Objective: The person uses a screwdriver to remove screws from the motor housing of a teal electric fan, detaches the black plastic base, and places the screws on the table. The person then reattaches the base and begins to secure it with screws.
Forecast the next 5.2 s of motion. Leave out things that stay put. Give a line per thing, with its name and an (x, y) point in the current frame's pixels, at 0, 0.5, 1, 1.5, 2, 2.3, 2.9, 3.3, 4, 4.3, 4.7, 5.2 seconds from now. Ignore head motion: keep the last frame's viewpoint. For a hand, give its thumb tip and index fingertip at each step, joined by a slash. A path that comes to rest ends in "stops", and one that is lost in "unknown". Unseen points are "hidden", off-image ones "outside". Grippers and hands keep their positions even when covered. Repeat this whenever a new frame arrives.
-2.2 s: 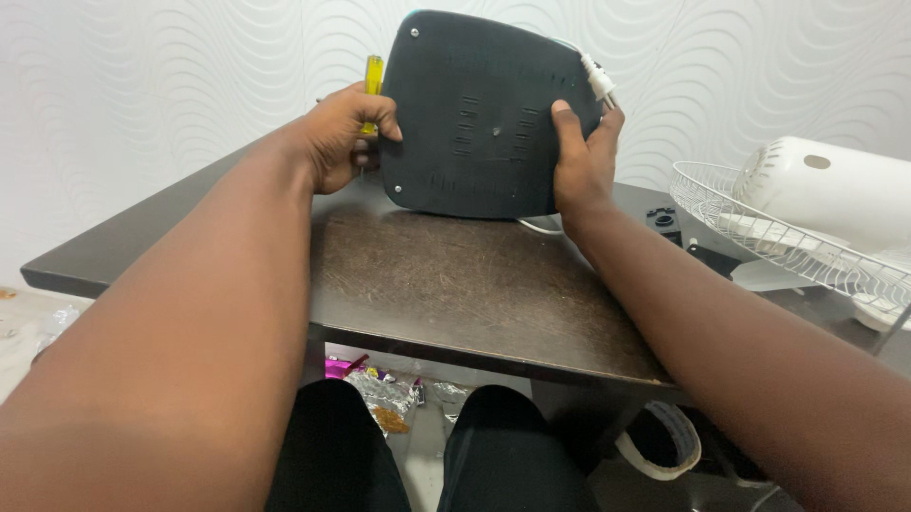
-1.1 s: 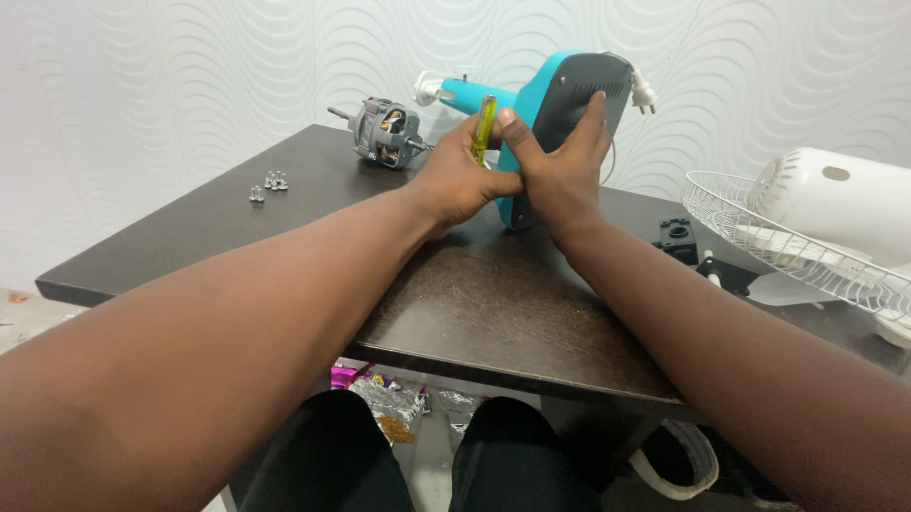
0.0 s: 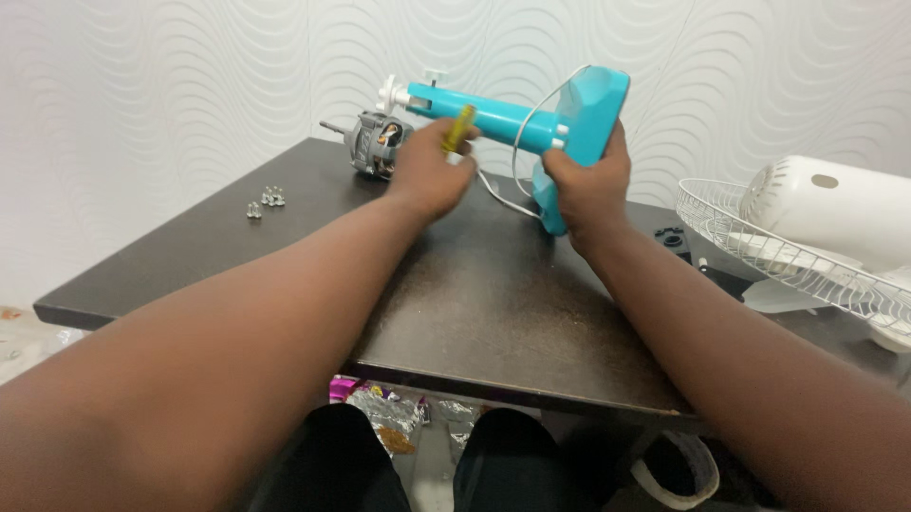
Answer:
yellow-handled screwdriver: (455, 135) (397, 51) (414, 63) (424, 65) (411, 60) (413, 56) (420, 64) (417, 56) stops
left hand: (472, 159)/(472, 136) (416, 75)/(399, 72) (424, 84)/(409, 71) (435, 86)/(418, 79) (417, 81)/(411, 63) (435, 82)/(410, 73) (425, 87)/(421, 65) (426, 84)/(410, 75) (432, 91)/(411, 76) (433, 89)/(399, 75) (426, 87)/(407, 74) (428, 94)/(416, 77)
right hand: (552, 153)/(580, 109) (568, 157)/(581, 128) (568, 157)/(582, 129) (567, 156)/(581, 127) (566, 157)/(580, 128) (565, 155)/(579, 127) (565, 156)/(580, 125) (562, 158)/(573, 126) (563, 158)/(580, 129) (562, 159)/(590, 117) (519, 159)/(535, 84) (468, 209)/(480, 129)

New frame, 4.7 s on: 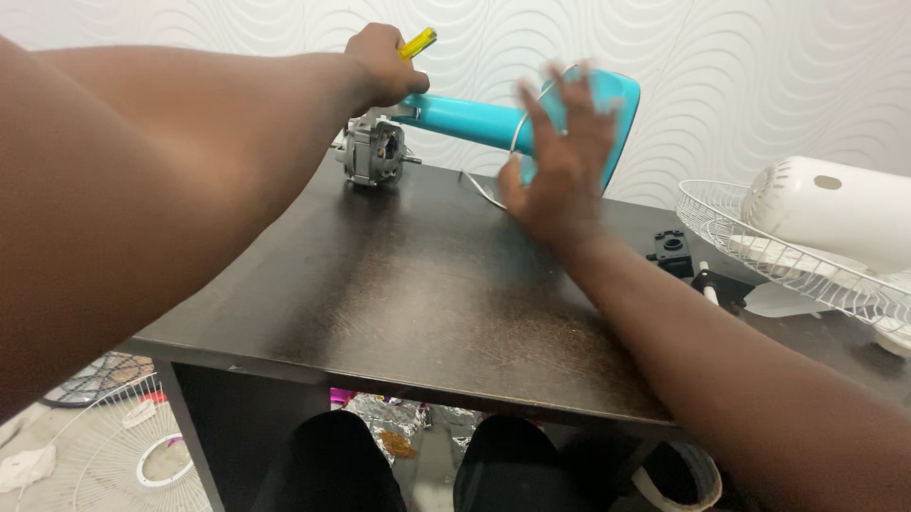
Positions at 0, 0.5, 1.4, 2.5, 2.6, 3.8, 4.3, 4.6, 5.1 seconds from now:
yellow-handled screwdriver: (410, 50) (409, 56) (402, 46) (418, 54) (415, 32) (368, 65) (279, 117) (246, 164) (241, 199)
white wing knob bolt: (422, 83) (424, 85) (421, 76) (420, 77) (422, 58) (390, 73) (324, 126) (297, 162) (297, 206)
left hand: (422, 85)/(402, 72) (424, 93)/(412, 76) (424, 77)/(411, 78) (425, 76)/(407, 64) (429, 62)/(408, 59) (393, 72)/(381, 75) (323, 139)/(309, 122) (293, 184)/(275, 164) (286, 222)/(257, 199)
right hand: (518, 160)/(536, 83) (466, 212)/(478, 129) (452, 191)/(467, 97) (451, 197)/(469, 101) (451, 197)/(469, 102) (456, 187)/(461, 109) (450, 189)/(449, 142) (352, 211)/(354, 192) (304, 219)/(302, 207)

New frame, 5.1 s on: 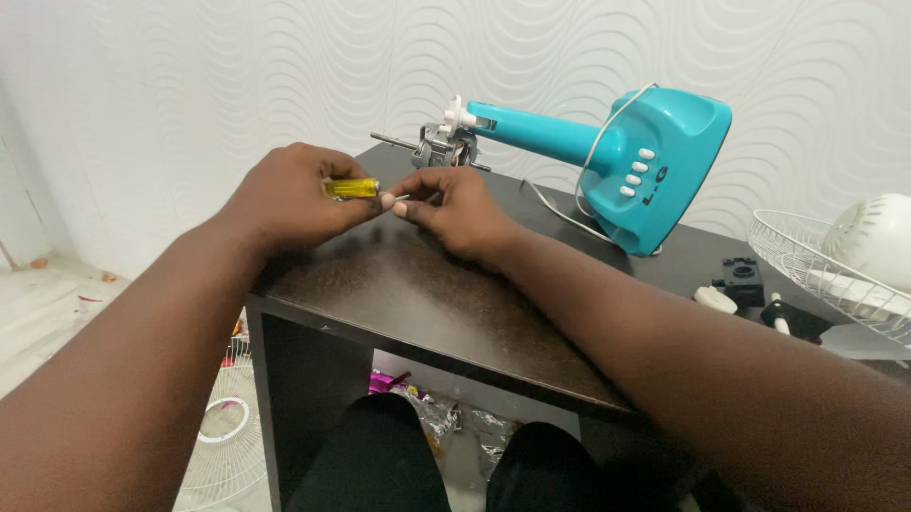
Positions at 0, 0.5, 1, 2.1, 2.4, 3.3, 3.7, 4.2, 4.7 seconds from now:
teal fan stand with black base plate: (621, 151) (621, 151) (621, 151) (621, 151) (621, 151) (656, 139) (651, 140) (622, 134) (611, 150)
yellow-handled screwdriver: (342, 188) (347, 204) (331, 194) (582, 171) (651, 102) (722, 97) (714, 94) (648, 104) (655, 165)
white wing knob bolt: (387, 198) (378, 208) (358, 207) stops
left hand: (378, 211)/(353, 189) (368, 228)/(347, 203) (357, 221)/(324, 191) (551, 157)/(551, 164) (571, 200)/(564, 172) (640, 245)/(640, 155) (643, 241)/(636, 150) (626, 196)/(588, 140) (581, 176)/(559, 139)
right hand: (392, 210)/(390, 200) (390, 215)/(382, 166) (389, 218)/(387, 164) (606, 135)/(604, 137) (631, 97)/(642, 106) (677, 119)/(719, 104) (668, 119)/(710, 101) (597, 122)/(651, 107) (678, 117)/(654, 130)

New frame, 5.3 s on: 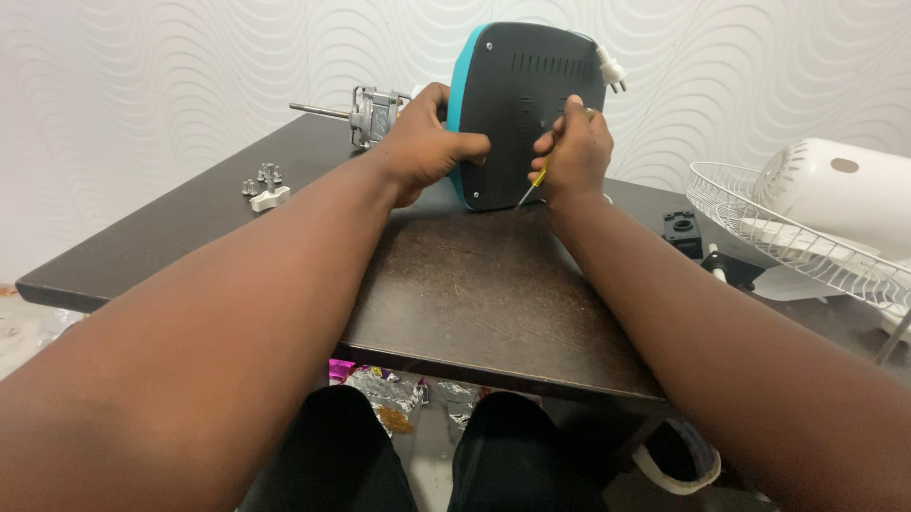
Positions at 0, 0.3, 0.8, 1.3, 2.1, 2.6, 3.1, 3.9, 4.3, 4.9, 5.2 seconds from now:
teal fan stand with black base plate: (521, 117) (508, 109) (509, 107) (515, 118) (497, 116) stops
yellow-handled screwdriver: (542, 171) (534, 161) (519, 150) (505, 155) (481, 171) (479, 182) (476, 184) (471, 191) (480, 179) (468, 198) (477, 188)
small silver screw: (475, 195) (475, 195) (475, 195) (475, 195) (475, 195) (475, 195) (432, 186) stops
left hand: (482, 151)/(467, 107) (456, 149)/(451, 98) (457, 146)/(450, 101) (471, 110)/(476, 103) (439, 128)/(444, 139) stops
right hand: (576, 100)/(560, 124) (569, 94)/(551, 124) (548, 90)/(533, 128) (502, 117)/(522, 136) (462, 174)/(471, 169) (465, 186)/(474, 177) (460, 186)/(472, 179) (448, 201)/(459, 188) (453, 178)/(476, 186) (450, 209)/(441, 194) (446, 182)/(470, 191)

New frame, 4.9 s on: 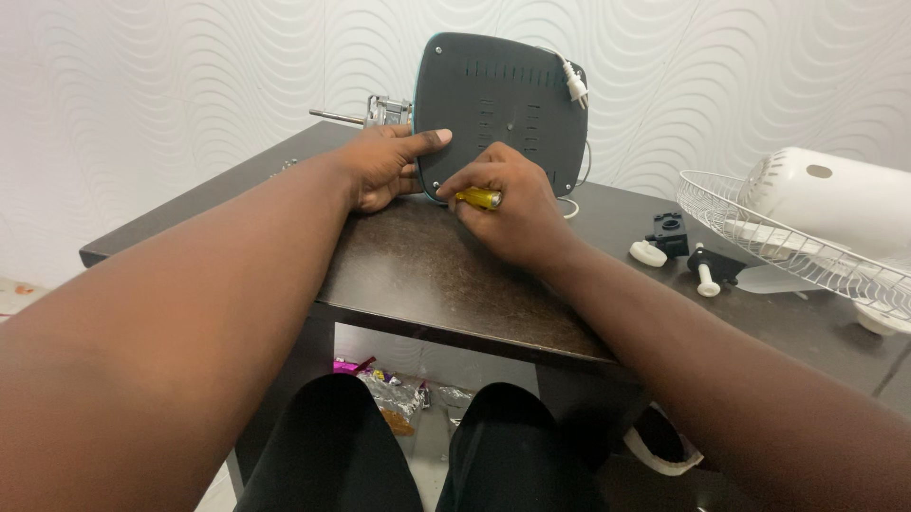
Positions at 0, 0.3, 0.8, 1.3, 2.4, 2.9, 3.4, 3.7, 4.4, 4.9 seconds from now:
yellow-handled screwdriver: (471, 196) (480, 187) (470, 192) (480, 177) (480, 183) (479, 190) (470, 190) (477, 184) (489, 178) (491, 177)
left hand: (444, 132)/(448, 143) (445, 131)/(447, 144) (445, 132)/(449, 141) (445, 132)/(447, 143) (444, 131)/(447, 143) (443, 138)/(426, 150) (425, 203)/(428, 178) (428, 197)/(431, 182) (438, 196)/(433, 183) (438, 196)/(433, 182)
right hand: (453, 206)/(445, 192) (450, 181)/(473, 190) (456, 198)/(455, 182) (455, 181)/(472, 179) (453, 182)/(455, 178) (449, 189)/(457, 182) (455, 204)/(451, 185) (459, 193)/(465, 179) (468, 181)/(477, 176) (469, 179)/(479, 175)

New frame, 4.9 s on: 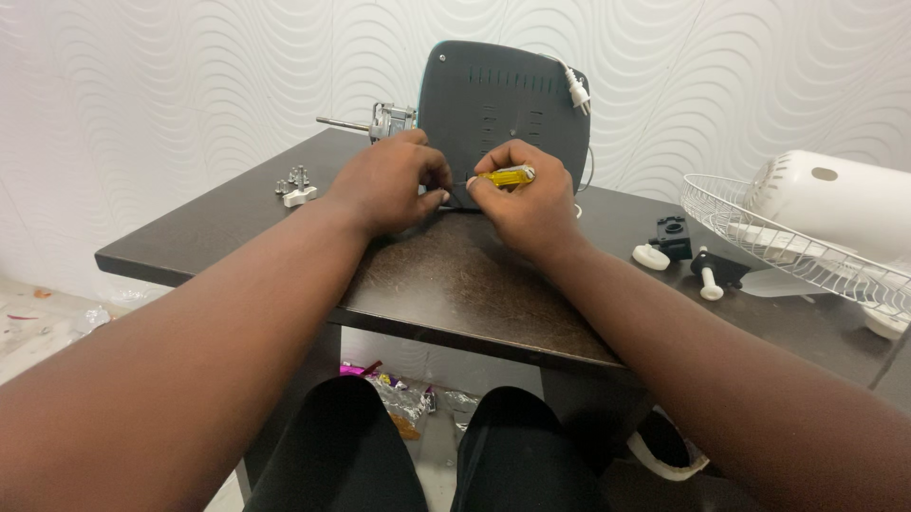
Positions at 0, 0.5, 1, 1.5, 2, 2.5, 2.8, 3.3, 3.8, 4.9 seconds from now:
yellow-handled screwdriver: (495, 179) (495, 179) (497, 180) (497, 179) (496, 179) (495, 181) (491, 184) (480, 193) (480, 194) (489, 181)
small silver screw: hidden hidden hidden hidden (445, 191) (436, 179) (402, 145) (283, 142) (281, 175) hidden
left hand: (443, 198)/(438, 184) (447, 201)/(433, 182) (451, 201)/(435, 182) (446, 201)/(435, 185) (445, 197)/(434, 184) (435, 180)/(425, 172) (395, 149)/(401, 142) (284, 144)/(278, 143) (279, 173)/(281, 172) (373, 105)/(367, 99)
right hand: (473, 181)/(483, 177) (473, 182)/(483, 177) (473, 182)/(483, 179) (472, 181)/(482, 178) (473, 182)/(483, 179) (469, 182)/(479, 180) (465, 187)/(475, 184) (455, 201)/(463, 199) (454, 204)/(462, 201) (465, 182)/(472, 176)

